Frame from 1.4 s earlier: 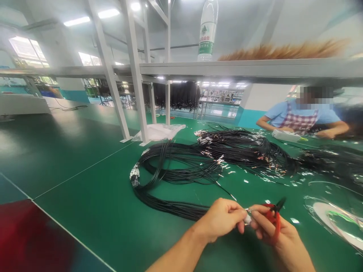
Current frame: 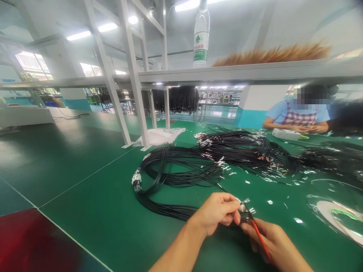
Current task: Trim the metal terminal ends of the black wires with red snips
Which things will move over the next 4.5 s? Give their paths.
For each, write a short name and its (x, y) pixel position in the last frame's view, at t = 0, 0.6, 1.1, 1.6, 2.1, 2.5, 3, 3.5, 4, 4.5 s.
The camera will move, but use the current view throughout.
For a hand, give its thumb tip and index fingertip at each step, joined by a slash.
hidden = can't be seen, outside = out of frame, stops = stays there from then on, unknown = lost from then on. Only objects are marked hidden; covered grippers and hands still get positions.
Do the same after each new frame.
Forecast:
red-handled snips: (255, 227) (256, 229) (273, 213) (273, 216) (276, 219) (273, 217) (288, 211) (273, 214) (269, 213) (260, 215)
black wire with metal terminal: (240, 204) (240, 209) (245, 210) (247, 212) (246, 210) (248, 212) (243, 211) (244, 210) (241, 207) (244, 209)
left hand: (245, 204)/(241, 210) (244, 208)/(240, 214) (252, 209)/(245, 212) (254, 213)/(249, 219) (245, 210)/(249, 218) (245, 212)/(250, 213) (242, 208)/(241, 202) (241, 210)/(242, 202) (242, 207)/(240, 199) (244, 210)/(239, 195)
right hand: (240, 224)/(247, 240) (241, 225)/(251, 240) (251, 209)/(248, 209) (251, 211)/(249, 214) (259, 207)/(255, 215) (253, 211)/(252, 215) (273, 205)/(275, 212) (254, 207)/(248, 208) (251, 207)/(243, 207) (245, 209)/(244, 216)

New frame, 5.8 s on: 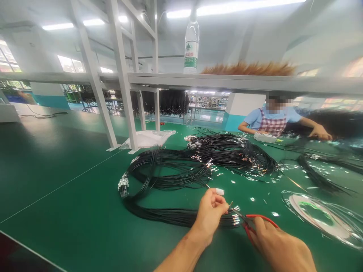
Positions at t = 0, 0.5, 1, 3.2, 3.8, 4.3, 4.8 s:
red-handled snips: (251, 221) (250, 219) (249, 217) hidden hidden (261, 214) (273, 211)
black wire with metal terminal: hidden hidden hidden hidden (162, 207) (170, 201) (240, 200)
left hand: (229, 208)/(224, 195) (230, 208)/(224, 196) (230, 207)/(225, 197) (146, 196)/(141, 179) (161, 216)/(167, 205) (171, 207)/(172, 200) (239, 203)/(239, 211)
right hand: (254, 224)/(261, 234) (267, 224)/(261, 231) (267, 225)/(258, 230) unknown

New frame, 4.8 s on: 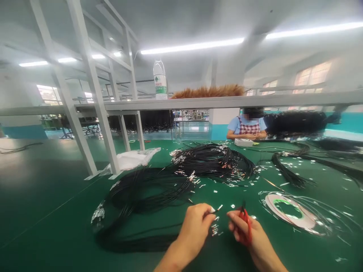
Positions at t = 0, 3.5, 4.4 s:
red-handled snips: (245, 218) (225, 237) (236, 223)
black wire with metal terminal: (214, 212) (209, 217) (219, 227)
left hand: (213, 216)/(214, 225) (210, 218)/(213, 230) (218, 228)/(223, 237)
right hand: (230, 211)/(228, 219) (214, 238)/(221, 259) (220, 218)/(221, 224)

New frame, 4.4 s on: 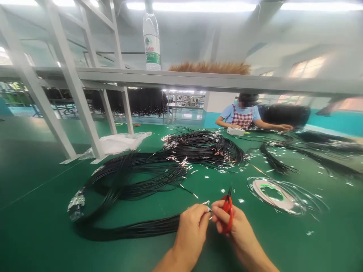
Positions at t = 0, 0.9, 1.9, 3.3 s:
red-handled snips: (228, 208) (229, 210) (232, 208) (219, 217)
left hand: (208, 212)/(213, 221) (206, 212)/(210, 221) (209, 214)/(208, 224) (210, 213)/(203, 199)
right hand: (212, 204)/(212, 208) (213, 206)/(212, 207) (219, 203)/(215, 207) (204, 217)/(207, 227)

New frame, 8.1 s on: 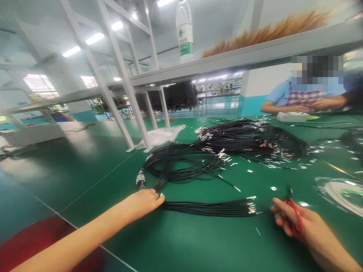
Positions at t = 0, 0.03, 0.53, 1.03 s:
left hand: (150, 199)/(159, 202) (150, 199)/(159, 202) (149, 196)/(157, 199) (145, 197)/(154, 196)

